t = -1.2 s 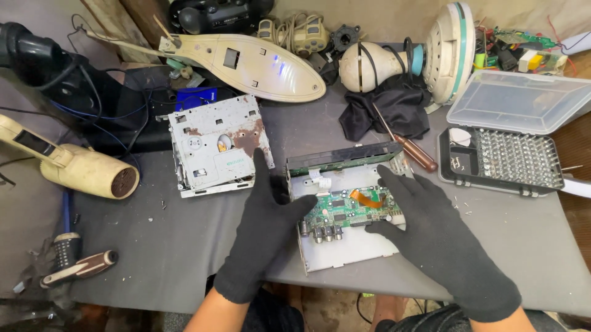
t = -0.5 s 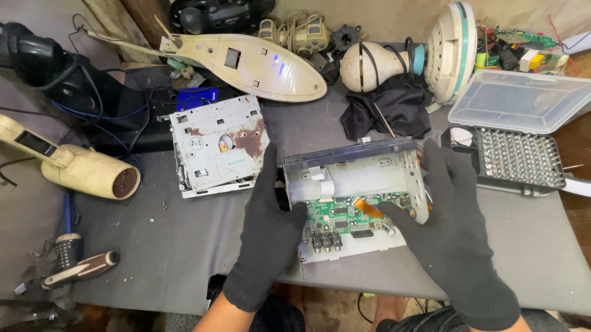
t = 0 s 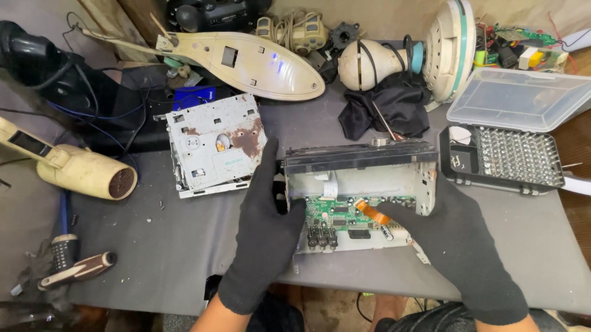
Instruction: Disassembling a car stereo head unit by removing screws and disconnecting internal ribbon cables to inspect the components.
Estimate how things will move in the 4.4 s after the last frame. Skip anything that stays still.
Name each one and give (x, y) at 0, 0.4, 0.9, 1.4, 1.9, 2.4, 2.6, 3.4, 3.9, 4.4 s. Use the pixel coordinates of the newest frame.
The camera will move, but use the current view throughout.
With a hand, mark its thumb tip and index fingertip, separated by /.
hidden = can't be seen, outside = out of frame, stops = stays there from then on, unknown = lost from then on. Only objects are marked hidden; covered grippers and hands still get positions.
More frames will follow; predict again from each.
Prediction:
open car stereo head unit with black faceplate: (358, 192) (363, 177) (363, 185) (361, 179) (368, 191) (363, 193) (361, 194) (361, 190) (365, 188) (364, 187)
left hand: (295, 204)/(274, 140) (282, 200)/(268, 135) (278, 204)/(272, 145) (285, 195)/(262, 135) (396, 235)/(388, 184) (400, 222)/(407, 185) (367, 221)/(400, 173) (343, 223)/(319, 161) (320, 214)/(278, 168) (312, 218)/(274, 166)
right hand: (380, 202)/(419, 211) (384, 196)/(410, 170) (389, 202)/(421, 172) (385, 196)/(411, 168) (393, 204)/(416, 171) (393, 212)/(414, 178) (395, 206)/(415, 174) (394, 207)/(416, 175) (390, 203)/(411, 174) (389, 202)/(410, 176)

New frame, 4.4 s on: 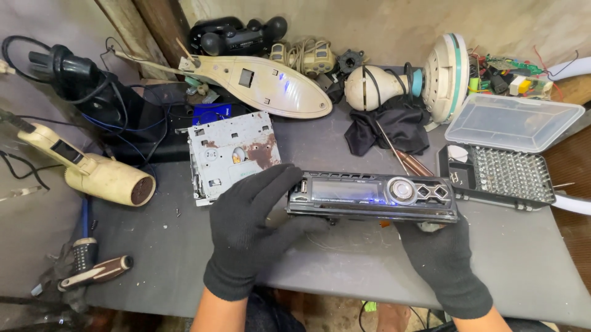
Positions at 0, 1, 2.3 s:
open car stereo head unit with black faceplate: (371, 196) (373, 208) (372, 205)
left hand: (325, 222)/(294, 173) (325, 238)/(299, 185) (320, 232)/(304, 200)

